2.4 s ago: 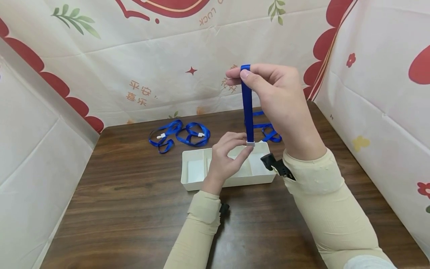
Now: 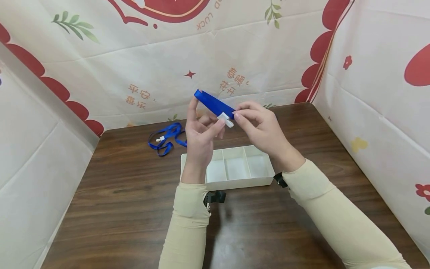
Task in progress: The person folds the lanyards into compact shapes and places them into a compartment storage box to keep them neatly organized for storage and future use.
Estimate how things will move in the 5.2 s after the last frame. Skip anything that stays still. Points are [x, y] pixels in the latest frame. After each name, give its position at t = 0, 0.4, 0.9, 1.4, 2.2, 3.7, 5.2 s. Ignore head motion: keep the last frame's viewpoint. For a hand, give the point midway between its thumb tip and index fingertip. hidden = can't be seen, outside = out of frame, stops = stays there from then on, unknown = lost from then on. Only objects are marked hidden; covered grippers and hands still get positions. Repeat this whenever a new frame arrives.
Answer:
blue lanyard with white clip: [216, 106] [220, 108] [221, 105] [227, 112] [226, 126] [230, 135] [243, 143]
left hand: [218, 105] [223, 108] [227, 107] [229, 111] [230, 116] [235, 125] [246, 144]
right hand: [240, 116] [238, 121] [239, 119] [243, 125] [242, 136] [241, 151] [250, 140]

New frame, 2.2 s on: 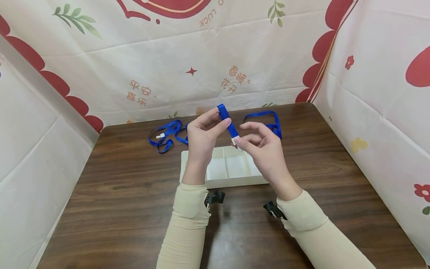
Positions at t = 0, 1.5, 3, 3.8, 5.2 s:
blue lanyard with white clip: [228, 124] [232, 133] [245, 141] [246, 143] [259, 150]
left hand: [233, 114] [238, 122] [248, 142] [249, 138] [202, 162]
right hand: [244, 134] [243, 149] [253, 138] [254, 142] [265, 153]

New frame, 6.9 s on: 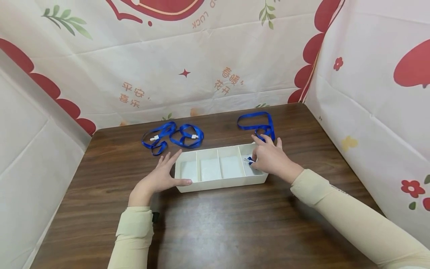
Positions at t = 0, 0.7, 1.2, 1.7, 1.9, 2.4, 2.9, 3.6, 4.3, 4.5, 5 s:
blue lanyard with white clip: [250, 161] [251, 162] [256, 164] [256, 163] [257, 165] stops
blue lanyard with white clip: [258, 126] [258, 126] [258, 126] [258, 126] [258, 126] [258, 126] [255, 126] [255, 133] [237, 135] [238, 131] [236, 125]
left hand: [192, 165] [195, 165] [199, 166] [199, 166] [199, 166] [208, 145] [215, 144] [227, 130] [226, 119] [225, 122] [239, 116]
right hand: [260, 166] [262, 168] [265, 169] [263, 167] [263, 163] [268, 135] [260, 142] [245, 130] [236, 129] [241, 119] [241, 107]

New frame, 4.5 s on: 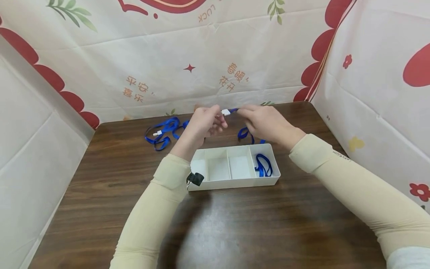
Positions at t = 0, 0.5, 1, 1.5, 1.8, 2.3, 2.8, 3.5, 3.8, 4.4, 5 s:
blue lanyard with white clip: [245, 129] [243, 122] [243, 118] [244, 115] [248, 114] [251, 113] [249, 114] [251, 121] [250, 118] [254, 119] [254, 115]
left hand: [230, 119] [244, 114] [248, 125] [251, 131] [256, 136] [258, 142] [251, 93] [259, 98] [254, 94] [259, 99] [257, 105]
right hand: [246, 117] [247, 104] [250, 99] [252, 93] [258, 91] [258, 87] [256, 92] [258, 106] [254, 100] [260, 107] [254, 96]

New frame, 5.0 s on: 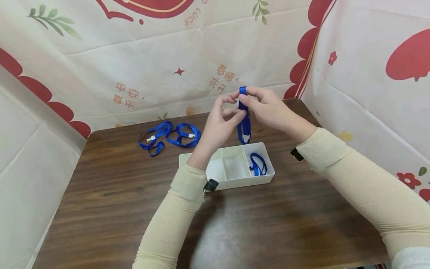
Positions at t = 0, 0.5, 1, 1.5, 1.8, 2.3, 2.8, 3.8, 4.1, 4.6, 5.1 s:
left hand: [246, 105] [251, 115] [255, 117] [255, 107] [253, 111] [242, 98] [242, 97] [240, 100] [241, 107] [245, 111] [244, 106]
right hand: [242, 97] [248, 88] [247, 86] [243, 87] [245, 91] [243, 90] [240, 96] stops

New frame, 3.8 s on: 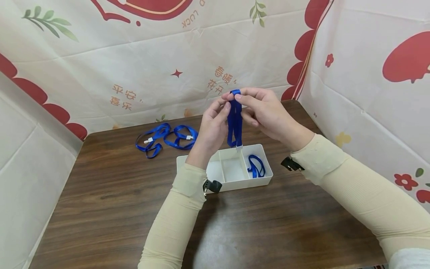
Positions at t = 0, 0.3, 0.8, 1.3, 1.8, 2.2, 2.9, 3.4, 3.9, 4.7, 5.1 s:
blue lanyard with white clip: [235, 118] [236, 116] [236, 118] [237, 120] [237, 119] [236, 119] [239, 117] [224, 125] [217, 126] [218, 129] [208, 126]
left hand: [237, 101] [239, 109] [242, 113] [242, 108] [245, 108] [245, 117] [250, 126] [234, 114] [221, 110] [224, 115] [209, 108]
right hand: [238, 97] [241, 97] [238, 98] [239, 96] [237, 95] [238, 94] [241, 95] [234, 112] [229, 130] [229, 133] [230, 128]

